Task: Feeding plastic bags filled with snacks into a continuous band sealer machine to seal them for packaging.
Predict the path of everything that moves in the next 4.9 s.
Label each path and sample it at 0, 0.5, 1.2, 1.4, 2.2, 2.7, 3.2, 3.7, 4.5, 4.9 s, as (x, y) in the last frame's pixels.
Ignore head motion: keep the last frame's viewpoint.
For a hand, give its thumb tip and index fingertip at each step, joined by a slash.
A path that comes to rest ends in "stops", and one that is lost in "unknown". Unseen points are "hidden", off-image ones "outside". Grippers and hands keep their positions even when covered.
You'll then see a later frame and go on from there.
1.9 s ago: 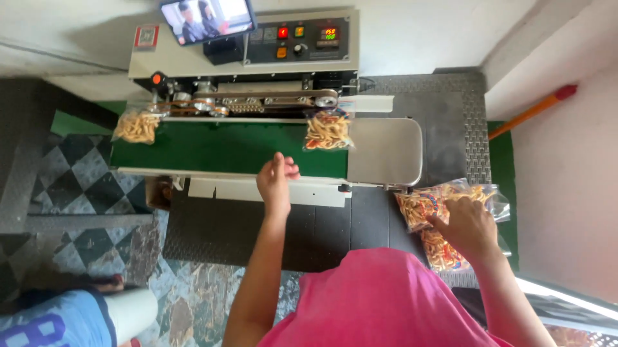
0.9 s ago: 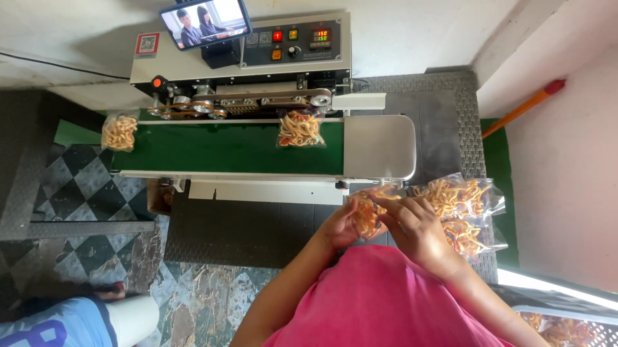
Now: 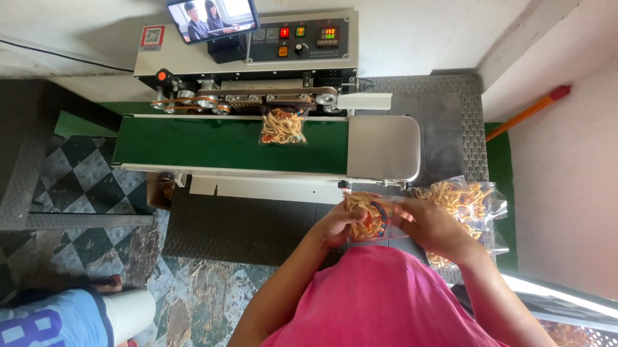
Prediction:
left hand: (367, 214)/(377, 196) (379, 219)/(378, 201) (362, 204)/(380, 195) (366, 212)/(375, 200) (357, 221)/(375, 202) (377, 225)/(381, 206) (384, 221)/(385, 203) (369, 213)/(382, 196) (377, 206)/(367, 187) (378, 209)/(372, 206)
right hand: (388, 221)/(391, 217) (376, 218)/(387, 228) (377, 224)/(381, 232) (373, 236)/(383, 235) (388, 221)/(382, 235) (392, 240)/(391, 247) (404, 231)/(399, 236) (401, 235)/(387, 236) (378, 225)/(393, 234) (390, 234)/(393, 229)

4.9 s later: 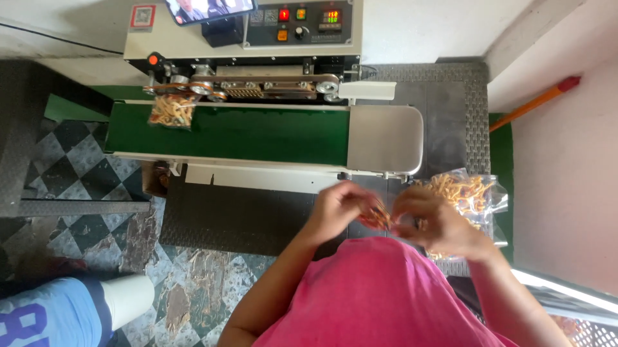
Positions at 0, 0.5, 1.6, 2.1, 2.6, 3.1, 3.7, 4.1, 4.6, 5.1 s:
clear bag of snack sticks: (378, 216) (379, 207) (417, 128) (396, 99) (358, 91) (336, 115) (319, 130) stops
clear bag of snack sticks: (434, 242) (434, 242) (434, 242) (434, 242) (434, 242) (435, 241) (436, 239) (413, 226) (382, 213) (396, 226)
left hand: (379, 204)/(373, 200) (389, 197)/(385, 208) (370, 130)/(365, 139) (353, 108)/(352, 111) (329, 96)/(325, 101) (314, 97)/(311, 100) (296, 187)/(300, 191) (383, 238)/(384, 196) (391, 230)/(380, 200) (391, 205)/(384, 195)
right hand: (391, 230)/(395, 225) (398, 195)/(411, 169) (411, 138)/(411, 146) (401, 104)/(399, 110) (378, 91)/(382, 93) (364, 91)/(381, 96) (439, 240)/(453, 227) (400, 233)/(397, 229) (388, 220)/(410, 188) (407, 194)/(402, 198)

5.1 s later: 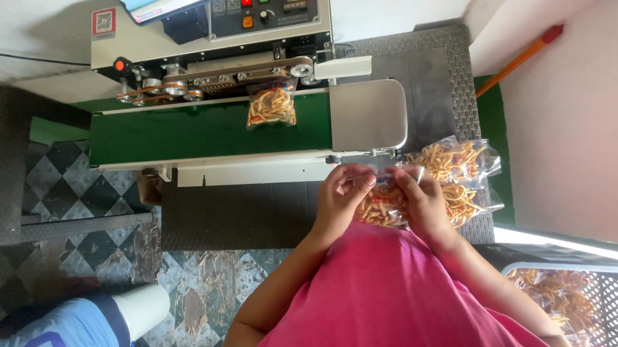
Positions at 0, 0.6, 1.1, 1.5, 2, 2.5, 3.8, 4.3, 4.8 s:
clear bag of snack sticks: (384, 200) (383, 216) (377, 157) (360, 116) (343, 84) (326, 84) (273, 97) stops
clear bag of snack sticks: (464, 202) (464, 202) (464, 202) (464, 202) (464, 202) (464, 202) (464, 202) (429, 217) (424, 214)
clear bag of snack sticks: (439, 161) (439, 161) (439, 161) (439, 161) (439, 161) (439, 161) (426, 161) (418, 159) (418, 159)
left hand: (377, 179)/(370, 170) (375, 189)/(373, 191) (356, 144)/(353, 144) (337, 102)/(335, 105) (319, 80)/(316, 86) (306, 79)/(302, 85) (308, 162)/(308, 161) (348, 179)/(351, 181) (384, 206)/(383, 197)
right hand: (393, 167)/(389, 172) (392, 198)/(386, 199) (403, 141)/(403, 145) (387, 95)/(387, 103) (361, 65)/(366, 71) (349, 69)/(360, 71) (455, 180)/(458, 176) (454, 216)/(460, 213) (436, 216)/(438, 212)

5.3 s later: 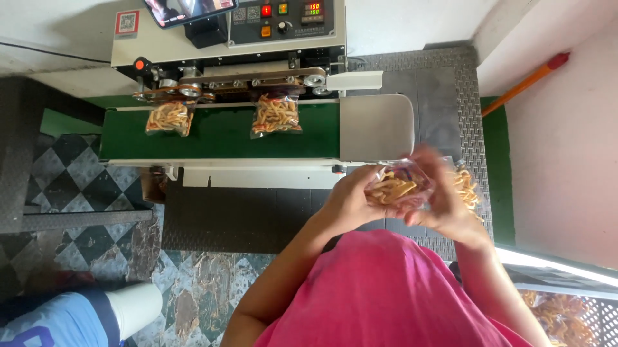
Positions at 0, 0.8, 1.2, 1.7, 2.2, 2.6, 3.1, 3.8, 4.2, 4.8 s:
clear bag of snack sticks: (396, 186) (384, 225) (386, 207) (374, 203) (369, 212) (364, 144) (356, 109) (342, 94) (331, 99) (313, 99)
left hand: (405, 219)/(393, 170) (380, 198)/(384, 198) (383, 194)/(382, 188) (368, 176)/(368, 178) (373, 181)/(369, 189) (351, 130)/(346, 135) (341, 100)/(338, 103) (320, 89)/(318, 93) (310, 90)/(307, 95) (261, 125)/(267, 129)
right hand: (400, 226)/(406, 163) (388, 200)/(383, 199) (406, 192)/(399, 197) (378, 183)/(382, 179) (382, 201)/(378, 197) (390, 133)/(390, 138) (381, 95)/(382, 101) (370, 79)/(373, 83) (360, 84)/(369, 88) (452, 168)/(461, 163)

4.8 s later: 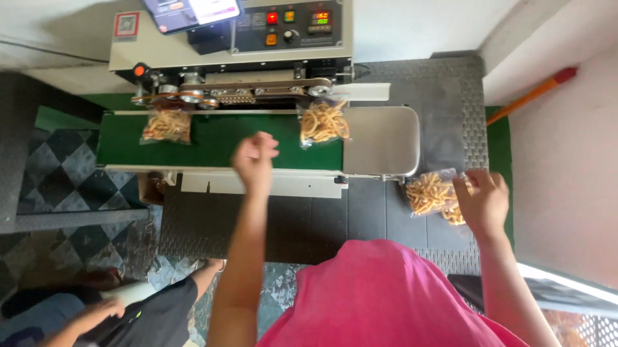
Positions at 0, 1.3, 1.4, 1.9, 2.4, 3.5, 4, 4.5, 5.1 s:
clear bag of snack sticks: (429, 193) (429, 193) (429, 193) (429, 193) (439, 199) (414, 233) (422, 255) (436, 232) (446, 222)
left hand: (264, 135)/(269, 139) (185, 49)/(160, 12) (184, 48)/(164, 13) (182, 51)/(159, 11) (188, 54)/(156, 10) (398, 196)/(399, 198) (401, 213)/(414, 198) (419, 206)/(420, 194) (421, 215)/(433, 203)
right hand: (457, 180)/(467, 175) (461, 206)/(473, 194) (459, 205)/(471, 193) (450, 206)/(460, 197) (446, 207)/(448, 208) (403, 200)/(402, 196) (409, 226)/(400, 221) (432, 196)/(430, 197) (400, 232)/(401, 208)

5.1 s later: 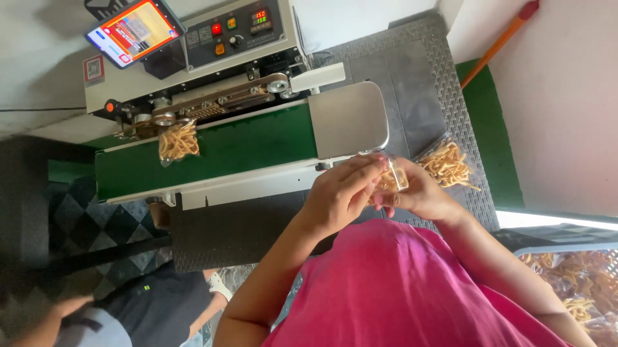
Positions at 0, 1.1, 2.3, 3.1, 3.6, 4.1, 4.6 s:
clear bag of snack sticks: (387, 180) (361, 158) (363, 144) (354, 139) (332, 120) (315, 112) (303, 113)
left hand: (378, 180)/(387, 166) (336, 142)/(337, 146) (350, 131)/(354, 125) (328, 116)/(330, 126) (306, 99)/(307, 103) (286, 92)/(286, 99) (271, 97)/(271, 104)
right hand: (374, 203)/(371, 180) (374, 140)/(373, 136) (358, 153)/(357, 124) (375, 110)/(373, 113) (350, 86)/(353, 91) (330, 77)/(335, 79) (322, 81)/(332, 81)

